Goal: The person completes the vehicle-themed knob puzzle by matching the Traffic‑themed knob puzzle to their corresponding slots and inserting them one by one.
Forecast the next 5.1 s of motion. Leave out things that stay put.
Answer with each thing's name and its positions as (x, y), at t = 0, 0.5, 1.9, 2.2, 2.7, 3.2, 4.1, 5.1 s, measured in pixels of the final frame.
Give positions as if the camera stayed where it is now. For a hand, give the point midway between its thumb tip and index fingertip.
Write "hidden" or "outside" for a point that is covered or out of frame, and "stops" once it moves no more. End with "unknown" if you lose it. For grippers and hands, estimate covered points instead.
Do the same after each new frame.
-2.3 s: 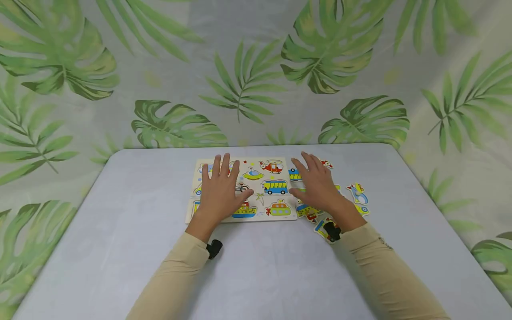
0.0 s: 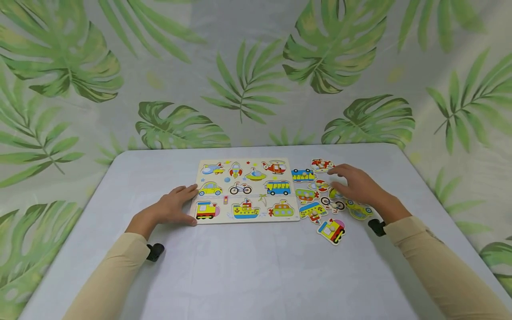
blue and yellow bus puzzle piece: (304, 175) (303, 175) (303, 172) (303, 174) (303, 173) (297, 164) (280, 177) (277, 187)
right hand: (332, 179) (313, 172) (306, 172) (304, 170) (305, 170) (302, 165) (283, 176) (278, 185)

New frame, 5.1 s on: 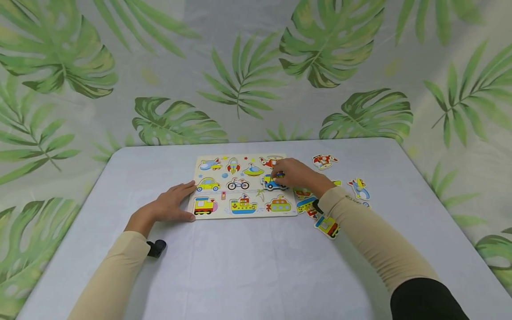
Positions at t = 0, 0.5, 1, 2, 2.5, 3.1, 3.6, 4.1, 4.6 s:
right hand: (276, 181) (276, 181) (276, 182) (276, 182) (275, 177) (302, 178) (312, 187) (305, 192) (306, 188)

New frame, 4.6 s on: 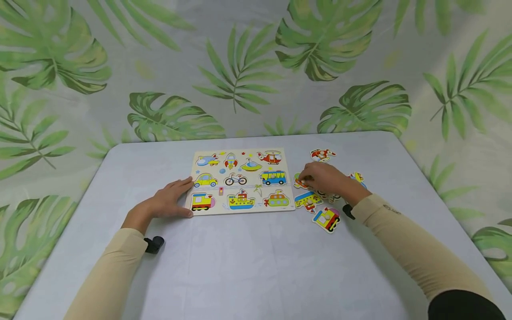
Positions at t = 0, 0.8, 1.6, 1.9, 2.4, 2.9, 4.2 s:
green submarine puzzle piece: (302, 182) (298, 181) (293, 177) (290, 179) (278, 194) (276, 201) (275, 201)
right hand: (304, 183) (297, 181) (295, 174) (293, 177) (281, 191) (277, 198) (277, 199)

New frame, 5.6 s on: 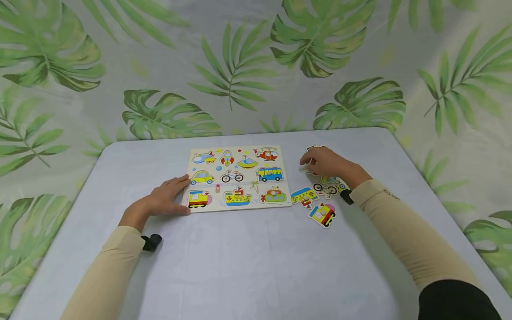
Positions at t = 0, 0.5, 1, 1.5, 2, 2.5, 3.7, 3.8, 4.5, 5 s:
rocket puzzle piece with red fins: (311, 170) (312, 170) (308, 172) (307, 174) (307, 173) (297, 162) (228, 159) stops
right hand: (306, 167) (316, 169) (311, 170) (308, 173) (309, 172) (298, 160) (234, 156) (233, 156) stops

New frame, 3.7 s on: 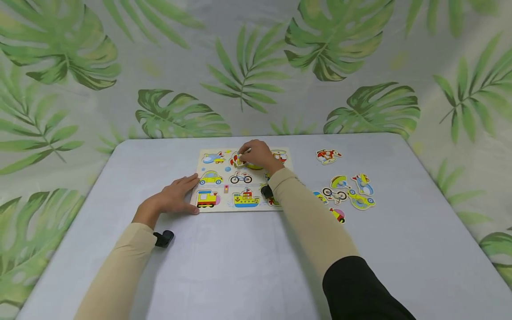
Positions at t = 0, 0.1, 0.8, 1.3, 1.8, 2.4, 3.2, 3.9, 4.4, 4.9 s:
red helicopter puzzle piece: (327, 156) (327, 156) (327, 156) (327, 156) (327, 156) (327, 156) (327, 156) (328, 156) (326, 155) (317, 155)
right hand: (243, 157) (242, 157) (239, 159) (239, 159) (239, 158) (240, 155) (300, 137) (335, 150) (331, 152) (323, 155)

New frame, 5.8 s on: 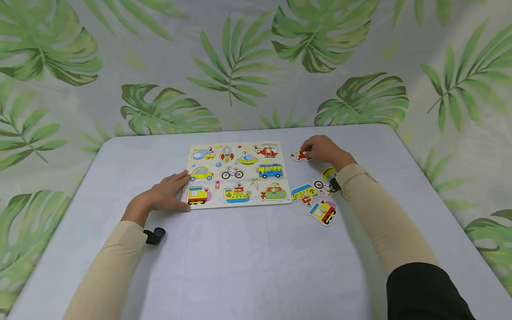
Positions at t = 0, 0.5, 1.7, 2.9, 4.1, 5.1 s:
red helicopter puzzle piece: (302, 155) (303, 155) (292, 148) (263, 151) stops
right hand: (306, 154) (306, 155) (297, 148) (268, 151) (269, 151) (304, 145)

